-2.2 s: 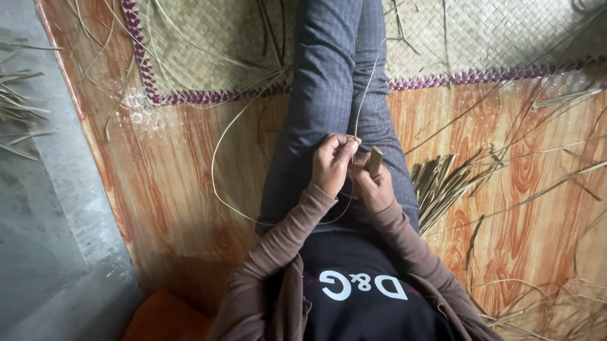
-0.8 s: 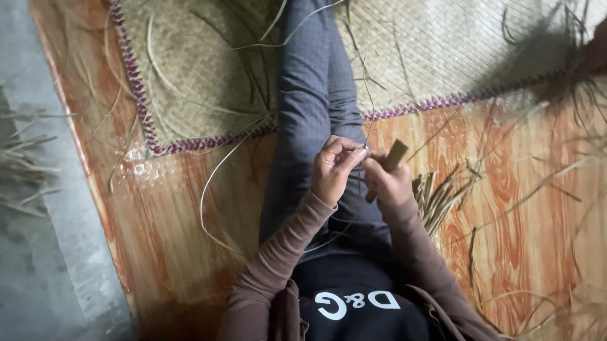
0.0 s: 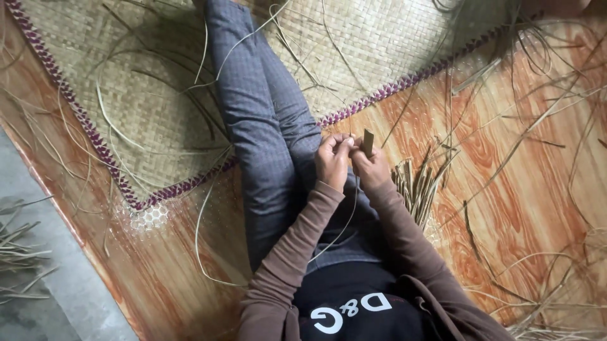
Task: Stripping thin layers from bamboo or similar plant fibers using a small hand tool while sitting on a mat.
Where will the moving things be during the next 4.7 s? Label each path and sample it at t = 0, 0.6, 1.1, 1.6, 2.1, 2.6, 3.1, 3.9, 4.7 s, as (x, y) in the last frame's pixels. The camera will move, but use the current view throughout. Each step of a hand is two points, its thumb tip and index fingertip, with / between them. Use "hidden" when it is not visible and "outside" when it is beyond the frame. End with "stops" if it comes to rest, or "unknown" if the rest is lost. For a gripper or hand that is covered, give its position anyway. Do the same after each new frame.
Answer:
flat bamboo hand tool: (367, 148) (356, 157) (370, 149) (366, 154) (353, 171) (383, 156) (399, 115) (449, 99) (374, 173)
long thin pale fiber strip: (358, 185) (346, 168) (349, 178) (349, 181) (338, 159) (345, 177) (351, 164) (311, 212) (345, 215)
left hand: (353, 140)/(354, 139) (341, 125)/(340, 126) (353, 131)/(350, 131) (347, 141)/(348, 138) (341, 132)/(341, 128) (355, 147)/(356, 149) (342, 184)/(343, 188) (316, 185)/(317, 191) (347, 171)/(345, 174)
right hand: (354, 150)/(350, 155) (342, 161)/(341, 165) (352, 151)/(348, 151) (348, 152)/(345, 157) (338, 170)/(335, 170) (358, 149)/(357, 144) (389, 94)/(387, 97) (450, 67)/(449, 73) (353, 163)/(355, 163)

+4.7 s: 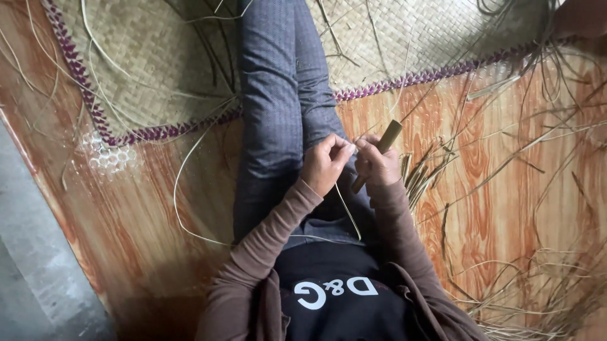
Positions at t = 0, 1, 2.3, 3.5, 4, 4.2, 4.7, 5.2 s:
flat bamboo hand tool: (377, 155) (377, 151) (376, 151) (376, 147) (378, 152) (378, 154) (380, 159) (382, 169)
long thin pale fiber strip: (340, 191) (349, 196) (351, 198) (353, 206) (356, 211) (381, 221) (365, 170) (355, 175)
left hand: (354, 148)/(350, 151) (353, 149)/(352, 151) (354, 151)/(353, 155) (355, 163)/(355, 164) (364, 202)/(362, 203) (349, 167)/(345, 170) (348, 131)/(346, 137) (304, 96)/(305, 100)
right hand: (360, 141)/(361, 141) (362, 144)/(358, 143) (363, 144)/(361, 148) (360, 141)/(357, 140) (365, 138)/(362, 137) (361, 146)/(357, 147) (357, 162)/(354, 160) (357, 174)/(357, 174)

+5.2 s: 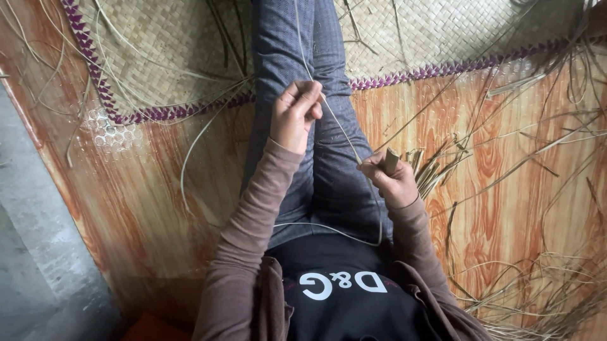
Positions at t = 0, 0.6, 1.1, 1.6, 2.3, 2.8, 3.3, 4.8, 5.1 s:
flat bamboo hand tool: (390, 165) (391, 157) (385, 154) (373, 153) (362, 166) (372, 168) (388, 150) (407, 134) (407, 125)
long thin pale fiber strip: (363, 169) (372, 174) (366, 169) (360, 147) (343, 140) (351, 142) (365, 144) (366, 168) (373, 164)
left hand: (317, 84)/(318, 88) (365, 142)/(365, 139) (362, 144)/(358, 141) (357, 129)/(359, 128) (342, 87)/(342, 86) (345, 76)/(347, 79) (375, 132)/(375, 134) (378, 156)/(374, 157) (371, 168)/(367, 169)
right hand: (363, 168)/(364, 168) (363, 155)/(368, 157) (366, 148)/(365, 146) (361, 151)/(357, 157) (346, 166)/(347, 172) (358, 177)/(355, 180) (372, 140)/(366, 147) (395, 122)/(395, 124) (395, 112)/(395, 116)

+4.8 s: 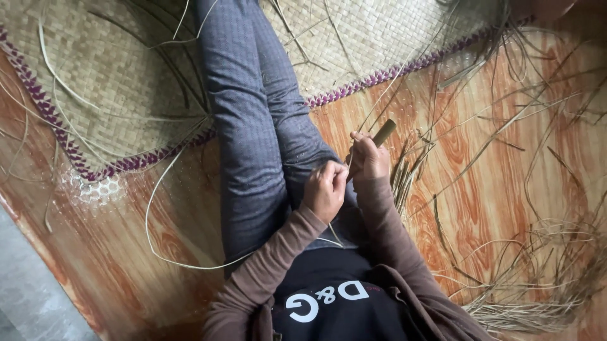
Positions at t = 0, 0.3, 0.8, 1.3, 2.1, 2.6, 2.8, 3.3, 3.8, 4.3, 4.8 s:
flat bamboo hand tool: (372, 145) (369, 137) (368, 151) (416, 149) (391, 140) (382, 132) (378, 136) (380, 143) (376, 157) (360, 162) (368, 151)
long thin pale fiber strip: (340, 185) (345, 179) (357, 191) (367, 181) (343, 177) (357, 161) (361, 175) (351, 193) (358, 191) (334, 191) (357, 192)
left hand: (348, 172)/(344, 173) (345, 184)/(341, 185) (350, 154)/(342, 155) (392, 146)/(395, 142) (371, 142)/(366, 145) (358, 167)/(354, 171) (358, 180)/(355, 185) (362, 124)/(358, 128) (341, 111)/(340, 116) (324, 116)/(322, 122) (341, 127)/(338, 132)
right hand: (358, 136)/(359, 137) (355, 127)/(356, 131) (351, 138)/(350, 139) (402, 133)/(400, 129) (376, 127)/(377, 126) (373, 116)/(372, 118) (368, 115)/(369, 118) (361, 137)/(359, 141) (354, 159)/(353, 161) (342, 163)/(343, 164) (348, 150)/(347, 148)

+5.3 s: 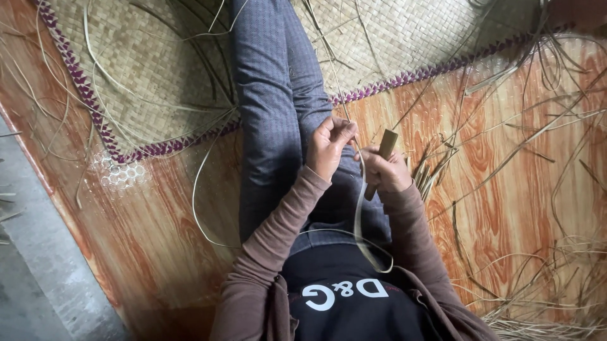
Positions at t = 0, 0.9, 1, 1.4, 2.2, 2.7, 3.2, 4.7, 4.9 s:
flat bamboo hand tool: (380, 164) (387, 151) (387, 147) (373, 152) (342, 176) (362, 162) (367, 157) (389, 136) (389, 127)
long thin pale fiber strip: (362, 189) (369, 192) (374, 190) (364, 185) (344, 207) (350, 193) (347, 188) (342, 198) (362, 157)
left hand: (356, 125)/(353, 129) (366, 141)/(364, 139) (367, 141)/(367, 139) (361, 129)/(361, 129) (331, 83)/(330, 88) (361, 112)/(357, 123) (355, 141)/(354, 143) (364, 150)/(362, 153) (364, 155)/(361, 158)
right hand: (364, 155)/(367, 162) (370, 145)/(368, 147) (370, 145)/(368, 147) (358, 153)/(356, 155) (334, 185)/(336, 178) (347, 167)/(346, 165) (352, 153)/(351, 157) (373, 123)/(374, 132) (374, 109)/(379, 118)

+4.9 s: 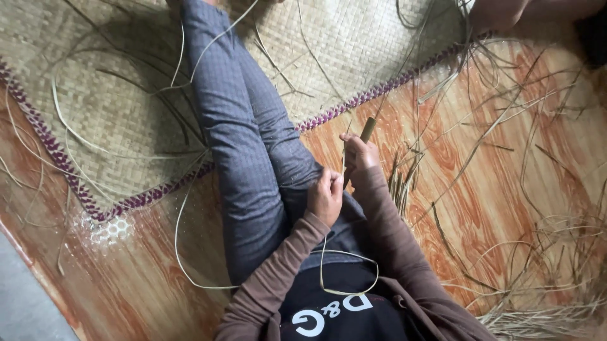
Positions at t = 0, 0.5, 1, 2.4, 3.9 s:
flat bamboo hand tool: (358, 149) (356, 123) (353, 113) (351, 153) (415, 119)
long thin pale fiber strip: (340, 180) (336, 178) (330, 184) (310, 229) (290, 211)
left hand: (341, 178)/(340, 181) (335, 182)/(334, 187) (328, 189)/(327, 194) (336, 165)/(331, 164) (298, 191)/(296, 193)
right hand: (342, 135)/(348, 142) (341, 113)/(349, 122) (344, 95)/(349, 105) (329, 154)/(338, 154) (429, 96)/(430, 79)

